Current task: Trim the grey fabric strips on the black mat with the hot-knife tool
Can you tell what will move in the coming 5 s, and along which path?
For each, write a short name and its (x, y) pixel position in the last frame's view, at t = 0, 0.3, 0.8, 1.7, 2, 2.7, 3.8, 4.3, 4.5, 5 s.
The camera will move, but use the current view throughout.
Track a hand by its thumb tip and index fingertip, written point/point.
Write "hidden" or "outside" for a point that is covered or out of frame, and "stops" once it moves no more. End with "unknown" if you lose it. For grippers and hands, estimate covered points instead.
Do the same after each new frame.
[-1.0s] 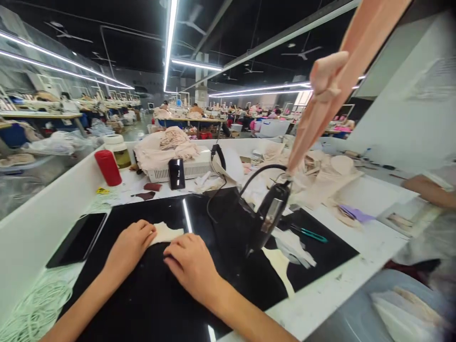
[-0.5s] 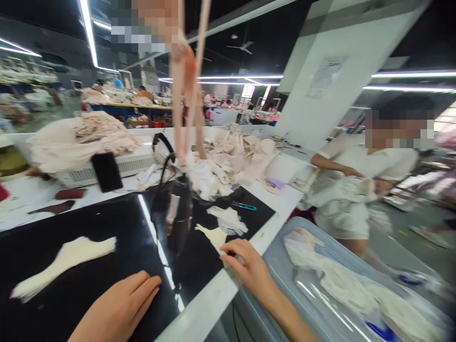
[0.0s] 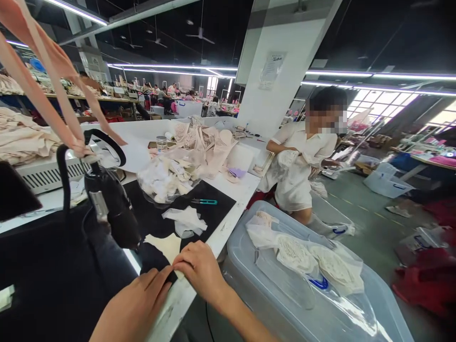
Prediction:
translucent grey fabric strip: hidden hidden hidden (175, 231) (187, 210) (130, 318) outside outside outside outside
left hand: (155, 290)/(169, 274) (160, 289)/(170, 272) (172, 285)/(176, 273) (178, 288)/(177, 263) (177, 284)/(176, 259) (124, 311)/(125, 315) outside outside outside outside
right hand: (172, 263)/(171, 269) (175, 260)/(174, 266) (183, 252)/(181, 264) (183, 218)/(184, 225) (202, 203)/(199, 207) (147, 295)/(151, 282) outside unknown

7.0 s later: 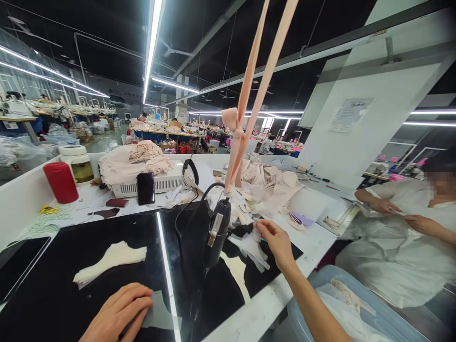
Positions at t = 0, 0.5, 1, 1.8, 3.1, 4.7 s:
translucent grey fabric strip: (158, 311) (160, 317) (163, 325) (163, 325) (163, 325) hidden
translucent grey fabric strip: (251, 237) (253, 234) (243, 260) (171, 311) (163, 309) (161, 318)
right hand: (258, 220)/(258, 220) (261, 217)/(259, 217) (251, 248)/(247, 252) (195, 293)/(197, 297) (194, 308)/(195, 291) (173, 313)/(171, 321)

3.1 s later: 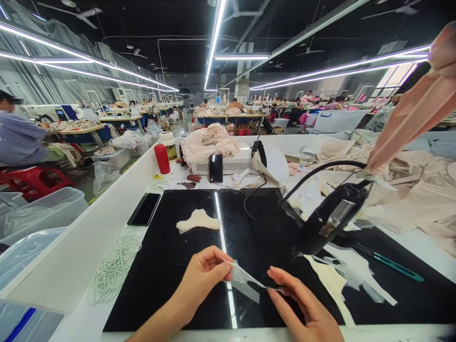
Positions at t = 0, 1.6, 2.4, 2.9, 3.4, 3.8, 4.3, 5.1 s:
translucent grey fabric strip: (244, 288) hidden (233, 281) (233, 281) (233, 280) (236, 282) stops
translucent grey fabric strip: (242, 275) (240, 281) (233, 274) (233, 274) (232, 274) (237, 274) (238, 275) (239, 278)
left hand: (235, 265)/(230, 268) (237, 275)/(236, 274) (224, 268)/(224, 273) (224, 269)/(224, 273) (225, 271)/(224, 275) (235, 278)/(238, 280) (238, 280)/(239, 279) (238, 281)/(238, 284)
right hand: (274, 290)/(272, 274) (253, 283)/(248, 288) (243, 284)/(238, 272) (243, 285)/(238, 275) (242, 281)/(239, 277) (243, 280)/(241, 281) (242, 281)/(241, 281) (243, 287)/(240, 287)

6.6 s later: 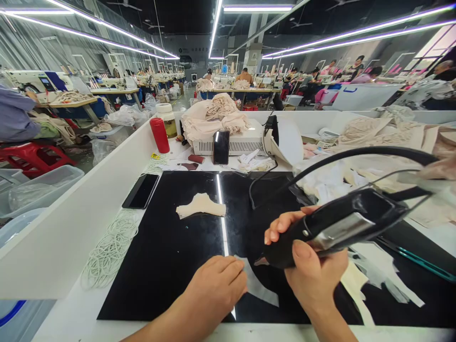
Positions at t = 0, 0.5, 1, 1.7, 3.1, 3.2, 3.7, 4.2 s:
black hot-knife tool: (331, 228) (315, 225) (313, 222) (296, 221) (401, 270) (401, 270) (406, 265) (402, 265)
left hand: (245, 285)/(247, 278) (248, 286)/(248, 279) (250, 288)/(249, 279) (251, 286)/(248, 278) (277, 320)/(272, 292) (275, 317)/(272, 292) (273, 315)/(272, 295) (271, 318)/(272, 294)
right hand: (292, 234)/(302, 214) (280, 231)/(294, 214) (278, 229)/(289, 210) (267, 228)/(277, 211) (333, 266)/(343, 242) (335, 267)/(343, 243) (341, 262)/(353, 240) (335, 257)/(348, 239)

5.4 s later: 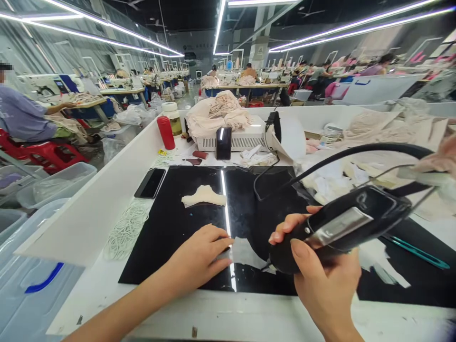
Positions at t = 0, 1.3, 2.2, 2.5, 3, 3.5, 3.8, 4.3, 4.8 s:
black hot-knife tool: (338, 228) (268, 225) (267, 223) (265, 227) (296, 219) (293, 214) (289, 212) (288, 223) (281, 233)
translucent grey fabric strip: (245, 253) (225, 259) (222, 260) (221, 262) (238, 259) (243, 259) (241, 258) (239, 262) (232, 265)
translucent grey fabric strip: (245, 251) (225, 258) (221, 258) (221, 260) (238, 257) (243, 258) (241, 258) (240, 261) (232, 263)
left hand: (231, 262)/(238, 247) (215, 269)/(218, 264) (210, 270)/(216, 266) (210, 268)/(214, 265) (216, 262)/(224, 258) (231, 282)/(246, 248) (233, 289)/(245, 247) stops
right hand: (290, 236)/(310, 215) (235, 232)/(250, 213) (233, 230)/(246, 212) (231, 235)/(243, 217) (263, 224)/(279, 204) (259, 218)/(275, 202) (255, 217)/(270, 202) (254, 226)/(268, 207) (249, 242)/(261, 217)

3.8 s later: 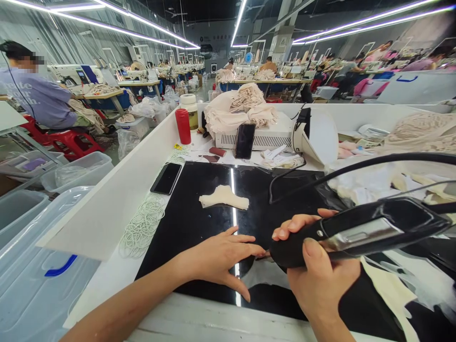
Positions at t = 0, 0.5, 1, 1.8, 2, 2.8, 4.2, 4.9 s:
black hot-knife tool: (353, 233) (353, 247) (349, 262) (401, 249) (388, 243) (348, 229) (381, 270) (420, 255)
translucent grey fabric strip: (265, 271) (263, 275) (254, 277) (252, 260) (249, 252) (249, 264) (250, 264) (266, 261)
translucent grey fabric strip: (265, 270) (263, 274) (254, 275) (253, 258) (249, 250) (250, 262) (250, 262) (265, 259)
left hand: (256, 305)/(270, 258) (255, 309)/(270, 256) (254, 308)/(272, 257) (231, 249)/(231, 253) (231, 234)/(239, 233) (262, 302)/(261, 251) (262, 301)/(261, 252) (253, 265)/(257, 270)
right hand: (300, 232)/(319, 215) (300, 244)/(316, 222) (299, 266)/(310, 233) (341, 244)/(357, 223) (326, 238)/(344, 220) (298, 227)/(319, 213) (315, 263)/(331, 240) (344, 243)/(371, 228)

